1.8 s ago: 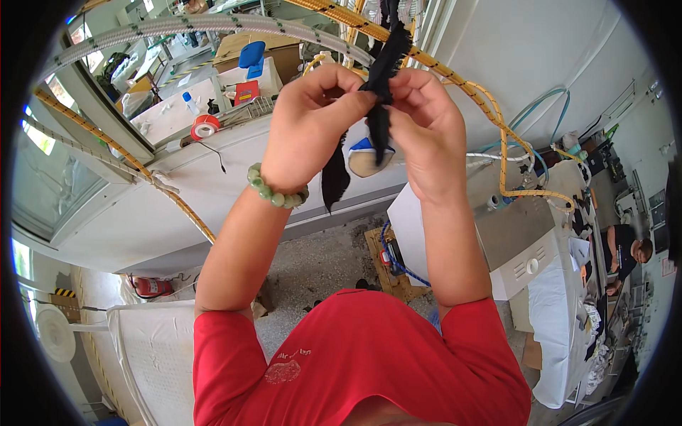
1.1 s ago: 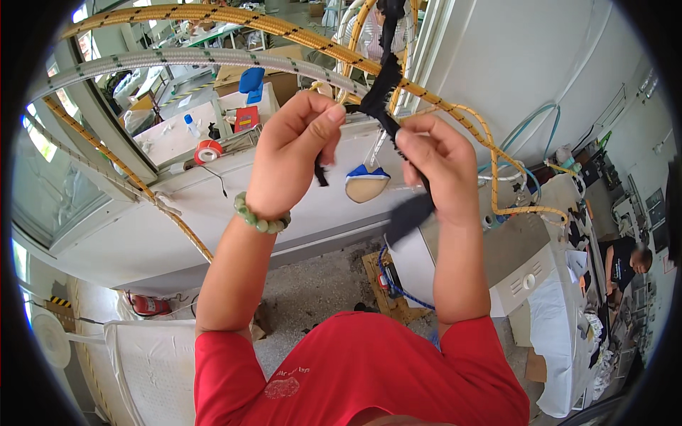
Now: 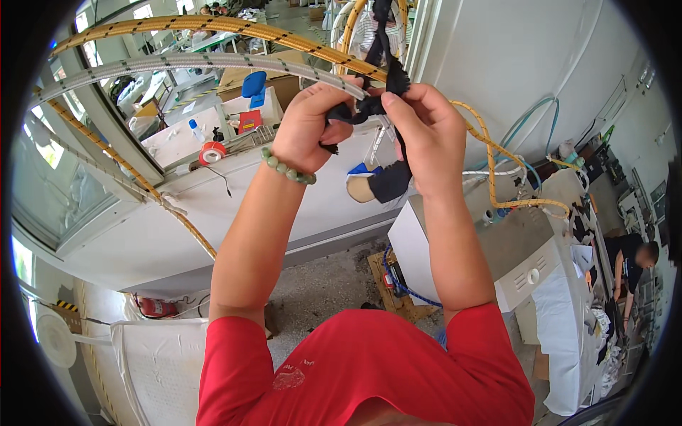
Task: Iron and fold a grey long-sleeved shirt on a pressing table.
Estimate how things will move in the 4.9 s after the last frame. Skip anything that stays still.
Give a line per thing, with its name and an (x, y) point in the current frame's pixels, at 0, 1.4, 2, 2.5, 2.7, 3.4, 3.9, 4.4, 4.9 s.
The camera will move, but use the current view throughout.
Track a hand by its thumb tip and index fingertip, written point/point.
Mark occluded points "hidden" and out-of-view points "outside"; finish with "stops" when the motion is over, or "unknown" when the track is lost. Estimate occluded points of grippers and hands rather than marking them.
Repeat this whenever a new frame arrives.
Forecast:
black fabric strip: (384, 98) (416, 52) (378, 78) (388, 70) (386, 75) (397, 75) (421, 78) (417, 104) (410, 113)
white braided hose: (224, 61) (233, 229) (271, 215) (282, 139) (292, 131) (325, 95) (327, 89) (273, 98) (254, 112)
left hand: (346, 85)/(351, 93) (308, 104)/(321, 98) (316, 182)/(318, 168) (334, 154)/(334, 154) (341, 150)/(344, 151) (384, 134)/(389, 138) (421, 122)/(416, 135) (418, 106)/(426, 112) (401, 112)/(403, 121)
right hand: (390, 97)/(387, 98) (460, 106)/(444, 83) (392, 176)/(385, 161) (392, 169)/(389, 151) (383, 176)/(387, 159) (405, 116)/(412, 111) (429, 124)/(420, 92) (428, 156)/(437, 151) (431, 142)/(428, 132)

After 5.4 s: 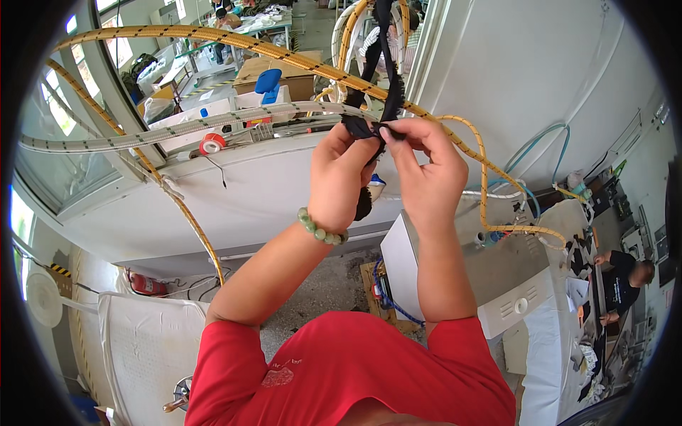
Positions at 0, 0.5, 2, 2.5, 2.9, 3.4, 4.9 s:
black fabric strip: (386, 115) (379, 128) (377, 122) (369, 120) (360, 122) (348, 126) (339, 120)
white braided hose: (224, 118) (224, 119) (223, 98) stops
left hand: (373, 134)/(373, 135) (363, 124)/(368, 137) (362, 142)/(367, 146) (354, 128)/(361, 131) (348, 131)/(352, 133) (328, 126)/(330, 132) (338, 151)/(332, 127)
right hand: (395, 135)/(396, 123) (405, 134)/(391, 125) (402, 143)/(400, 138) (371, 151)/(363, 152) (355, 154)/(348, 155) (363, 153)/(367, 147) (340, 142)/(338, 131)

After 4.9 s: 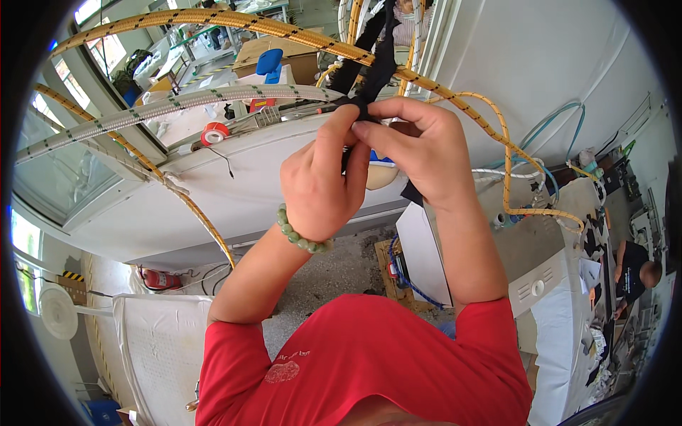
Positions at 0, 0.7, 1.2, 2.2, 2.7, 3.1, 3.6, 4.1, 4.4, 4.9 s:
black fabric strip: (360, 102) (364, 102) (358, 107) (366, 108) (369, 106) (364, 109) (362, 102) (366, 102) (367, 97) (373, 88)
left hand: (360, 138)/(353, 111) (353, 126)/(347, 114) (331, 127)/(322, 119) (342, 133)/(334, 119) (329, 121)/(332, 111) (310, 117)/(328, 117) (364, 116)/(392, 122) (348, 109)/(382, 112) (353, 106)/(381, 114) (369, 100)/(377, 115)
right hand: (363, 128)/(359, 115) (374, 123)/(369, 102) (394, 116)/(384, 104) (374, 116)/(380, 104) (385, 109)/(388, 102) (380, 115)/(386, 114) (378, 124)/(386, 114) (373, 150)/(382, 134) (371, 161)/(373, 145) (388, 86)/(392, 100)

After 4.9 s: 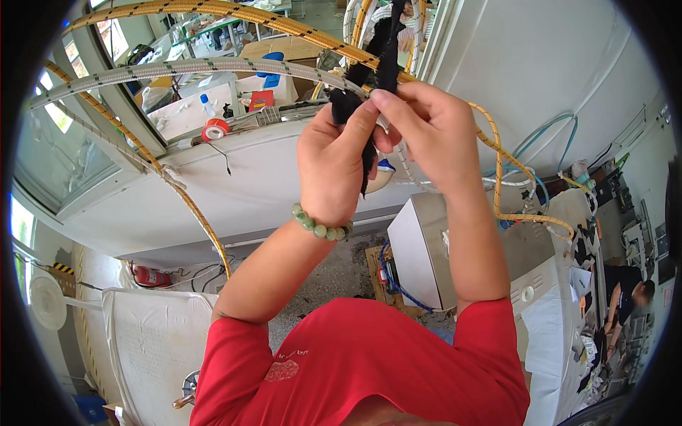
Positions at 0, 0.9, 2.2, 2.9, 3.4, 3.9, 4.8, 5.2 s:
black fabric strip: (373, 91) (374, 90) (381, 88) (383, 90) (398, 87) (394, 84) (333, 100) (348, 98)
white braided hose: (224, 64) (224, 64) (224, 64) (229, 28) (228, 16) (110, 34) (203, 70) (203, 70)
left hand: (368, 101)/(375, 115) (357, 92)/(361, 104) (359, 87)/(375, 97) (408, 83)/(417, 106) (424, 76)/(431, 102) (417, 72)/(425, 106) (338, 107)/(356, 121) (321, 106)/(323, 103)
right hand: (387, 89)/(390, 102) (393, 73)/(395, 93) (396, 65)/(404, 79) (418, 44)/(429, 75) (425, 22)/(419, 42) (422, 13)/(425, 31) (437, 131)/(431, 127) (372, 257)/(372, 260)

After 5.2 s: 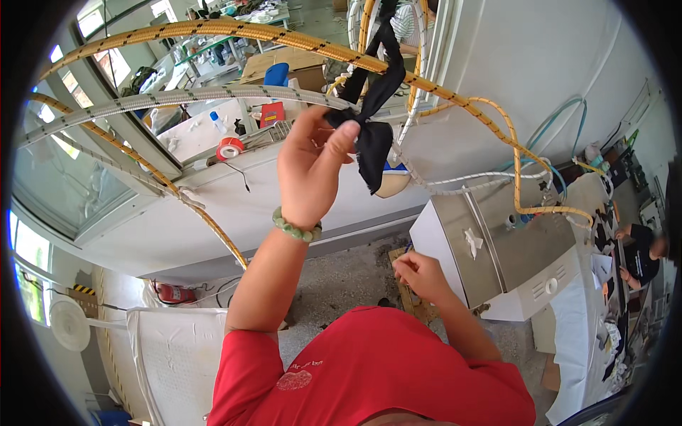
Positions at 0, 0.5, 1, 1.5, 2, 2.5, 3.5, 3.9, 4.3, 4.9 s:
steam iron with wooden handle: hidden (230, 403) (230, 403) (230, 403) (230, 403) (230, 403) (230, 403) (230, 403) (230, 404) outside
left hand: (334, 121)/(336, 116) (331, 140)/(334, 147) (322, 336)/(322, 334) outside outside outside outside outside outside outside
right hand: (397, 263)/(397, 265) (365, 215)/(349, 195) (343, 298)/(342, 300) outside outside outside outside outside (227, 405)/(211, 397) outside

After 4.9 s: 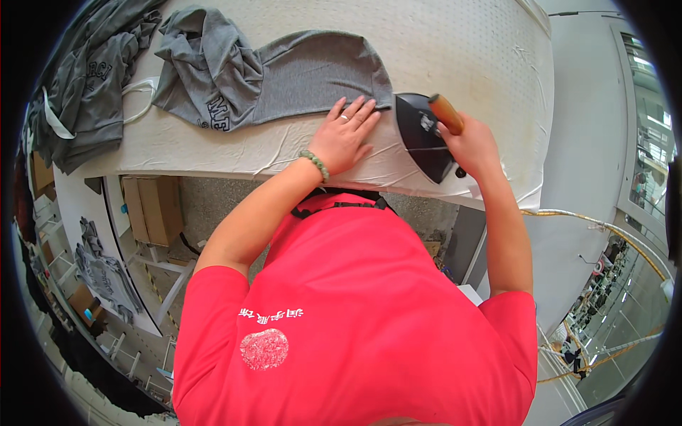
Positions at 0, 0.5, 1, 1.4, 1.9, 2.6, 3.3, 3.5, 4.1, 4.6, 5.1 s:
steam iron with wooden handle: (429, 133) (336, 126) (364, 120) (312, 88) (382, 110) (373, 127) (458, 132) (453, 127) (414, 148) (458, 131) (462, 128)
grey long-sleeved shirt: (261, 77) (261, 77) (264, 78) (255, 79) (263, 83) (267, 81) (263, 73) (262, 76) (256, 71) (261, 79) outside
left hand: (366, 143)/(375, 111) (262, 98)/(261, 78) (280, 50)/(271, 49) (275, 43)/(268, 47) (273, 51)/(266, 51) (266, 50)/(262, 45) (317, 108)/(317, 96) (314, 111)/(316, 103) (315, 73)/(311, 72) (363, 100)/(361, 95) unknown
right hand: (441, 127)/(449, 120) (338, 128)/(353, 119) (369, 120)/(393, 116) (317, 88)/(331, 84) (394, 101)/(409, 108) (377, 129)/(393, 119) (472, 126)/(478, 129) (468, 119)/(474, 118) (427, 146)/(438, 132) (470, 124)/(478, 126) (476, 119)/(482, 123)

